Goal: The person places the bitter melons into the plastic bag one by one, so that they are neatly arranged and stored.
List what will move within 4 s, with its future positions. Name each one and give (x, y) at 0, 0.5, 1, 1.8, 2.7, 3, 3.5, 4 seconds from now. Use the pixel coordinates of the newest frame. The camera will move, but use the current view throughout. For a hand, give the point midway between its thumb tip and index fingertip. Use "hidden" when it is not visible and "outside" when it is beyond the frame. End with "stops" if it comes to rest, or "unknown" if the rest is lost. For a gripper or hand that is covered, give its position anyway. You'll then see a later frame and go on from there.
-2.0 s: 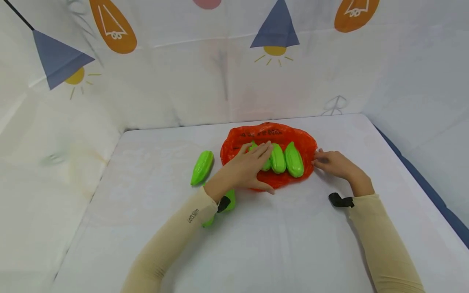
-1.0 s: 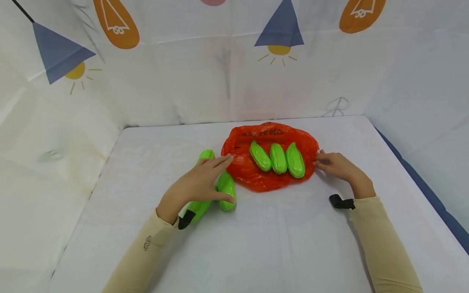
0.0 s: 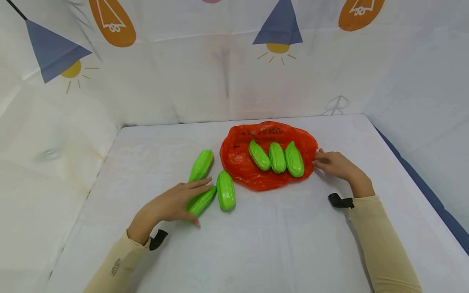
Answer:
green bitter melon: (199, 204) (198, 208) (197, 201) (206, 185) (231, 154) (243, 151) (250, 151) (256, 151)
left hand: (206, 208) (201, 213) (200, 202) (208, 186) (236, 155) (247, 150) (254, 148) (256, 150)

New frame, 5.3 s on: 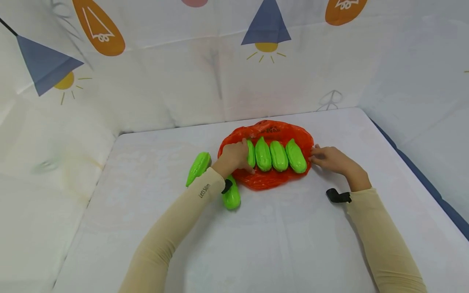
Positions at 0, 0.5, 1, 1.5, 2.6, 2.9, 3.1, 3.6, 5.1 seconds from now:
left hand: (250, 155) (251, 155) (251, 152) (244, 147) (206, 159) (205, 164) (206, 167) (202, 168) (198, 165)

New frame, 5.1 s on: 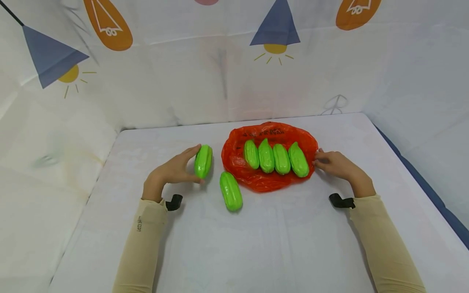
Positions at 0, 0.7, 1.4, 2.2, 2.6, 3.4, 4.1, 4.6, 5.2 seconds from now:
green bitter melon: (203, 162) (210, 156) (213, 147) (248, 133) (263, 147) (269, 152) stops
left hand: (202, 164) (209, 159) (213, 149) (250, 134) (266, 147) (274, 152) (271, 151) (255, 149) unknown

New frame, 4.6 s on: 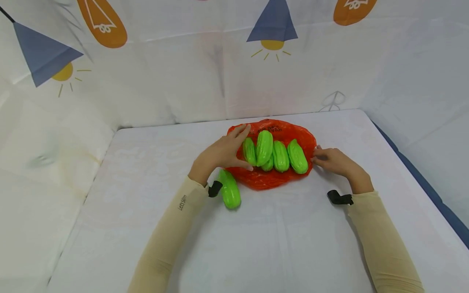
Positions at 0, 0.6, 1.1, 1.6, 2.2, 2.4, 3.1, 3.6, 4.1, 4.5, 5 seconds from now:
green bitter melon: (229, 189) (229, 189) (229, 189) (229, 189) (228, 190) (227, 188) (214, 180) (192, 172) (186, 167) (187, 158) (200, 137)

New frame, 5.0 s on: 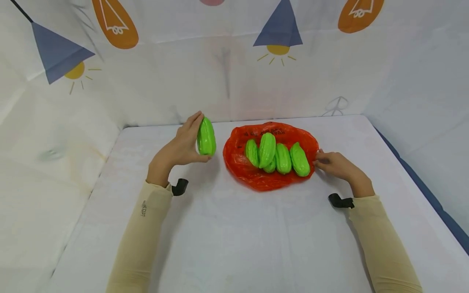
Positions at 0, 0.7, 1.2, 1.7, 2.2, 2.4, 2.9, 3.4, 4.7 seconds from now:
green bitter melon: (206, 137) (261, 131) (282, 144) (281, 150) (280, 152) (280, 152) (278, 153) hidden (273, 153)
left hand: (207, 135) (265, 129) (287, 140) (287, 147) unknown

